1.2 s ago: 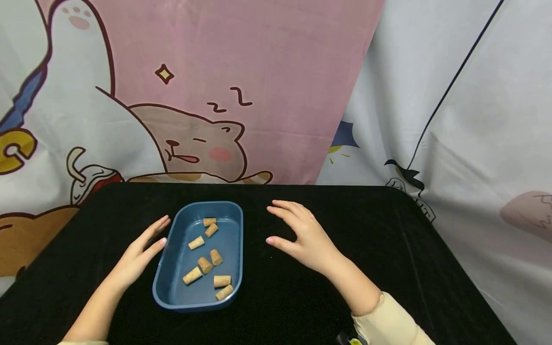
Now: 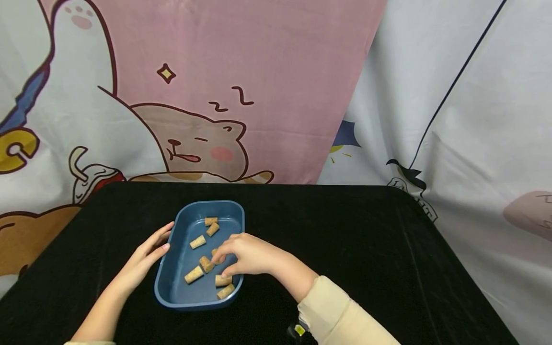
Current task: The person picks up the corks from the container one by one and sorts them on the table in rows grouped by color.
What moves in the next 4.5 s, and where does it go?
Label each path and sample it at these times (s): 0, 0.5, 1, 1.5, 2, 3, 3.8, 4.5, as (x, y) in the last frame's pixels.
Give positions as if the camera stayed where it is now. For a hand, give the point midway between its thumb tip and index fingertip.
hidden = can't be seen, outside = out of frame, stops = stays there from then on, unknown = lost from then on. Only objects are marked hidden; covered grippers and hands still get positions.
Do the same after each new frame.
light beige cork: (223, 280) (223, 280) (222, 279) (219, 274) (218, 256) (264, 223) (276, 227) (277, 228)
right hand: (223, 271) (222, 279) (222, 283) (219, 275) (221, 255) (270, 219) (284, 224) (283, 225)

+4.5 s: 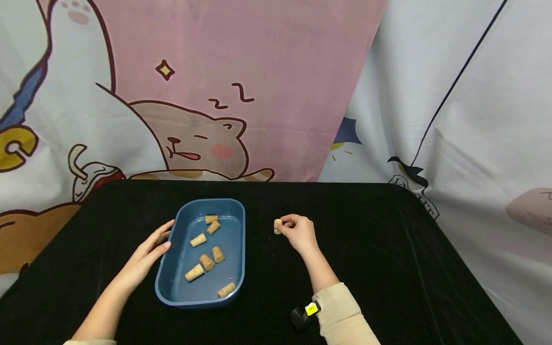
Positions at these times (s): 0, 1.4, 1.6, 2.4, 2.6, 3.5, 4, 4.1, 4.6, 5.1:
light beige cork: (194, 272) (194, 272) (194, 272) (194, 272) (194, 272) (194, 272) (190, 267) (190, 265) (192, 250) (211, 241)
right hand: (284, 223) (233, 234) (220, 243) (200, 264) (199, 267) (200, 273) (197, 267) (196, 264) (199, 247) (216, 236)

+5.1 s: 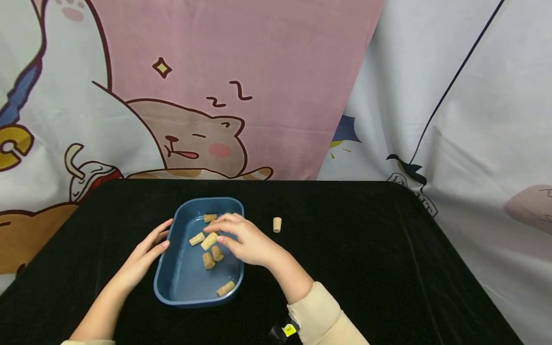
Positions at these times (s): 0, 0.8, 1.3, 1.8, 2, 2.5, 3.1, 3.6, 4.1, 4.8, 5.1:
light beige cork: (210, 241) (246, 222) (274, 211) (287, 213) (290, 215) (291, 222) stops
right hand: (215, 235) (257, 215) (284, 203) (295, 205) (297, 208) (297, 215) (295, 219) (296, 219) (295, 211) (266, 212) (248, 228)

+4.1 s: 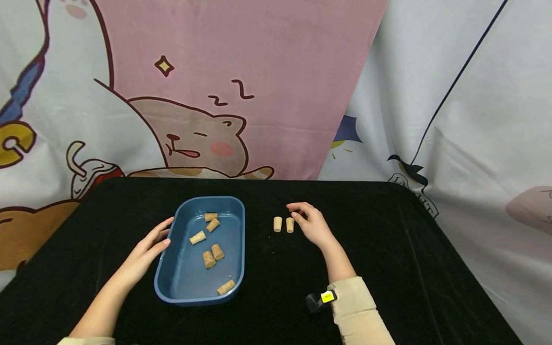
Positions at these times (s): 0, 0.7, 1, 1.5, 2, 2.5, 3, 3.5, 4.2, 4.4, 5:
light beige cork: (225, 287) (225, 287) (225, 287) (225, 287) (225, 287) (225, 287) (223, 288) (216, 284) (212, 263) (216, 256) (245, 229)
right hand: (296, 210) (267, 211) (249, 227) (231, 255) (225, 275) (226, 286) (225, 291) (217, 285) (215, 265) (220, 257) (251, 231)

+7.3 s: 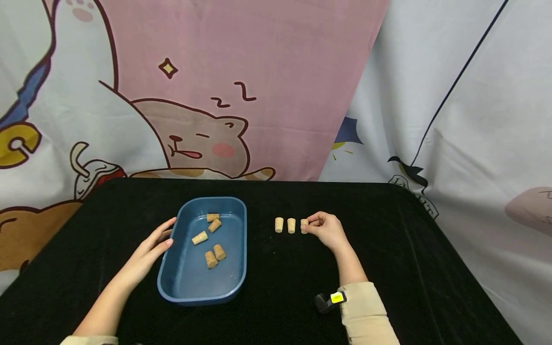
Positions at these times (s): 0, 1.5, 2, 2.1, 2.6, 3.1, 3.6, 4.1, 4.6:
right hand: (311, 225) (282, 208) (241, 219) (234, 221) (215, 228) (208, 231) (206, 236) stops

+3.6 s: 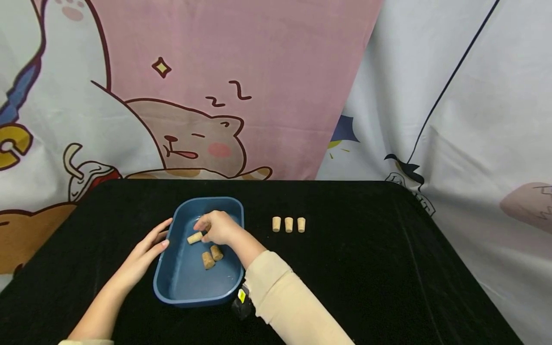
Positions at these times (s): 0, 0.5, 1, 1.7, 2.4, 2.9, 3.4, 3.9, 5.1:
light beige cork: (195, 238) (194, 237) (194, 238) (194, 224) (212, 218) (247, 212) (283, 200) (304, 201) (316, 218)
right hand: (203, 236) (202, 238) (201, 238) (203, 223) (222, 217) (257, 208) (291, 194) (313, 193) (323, 211)

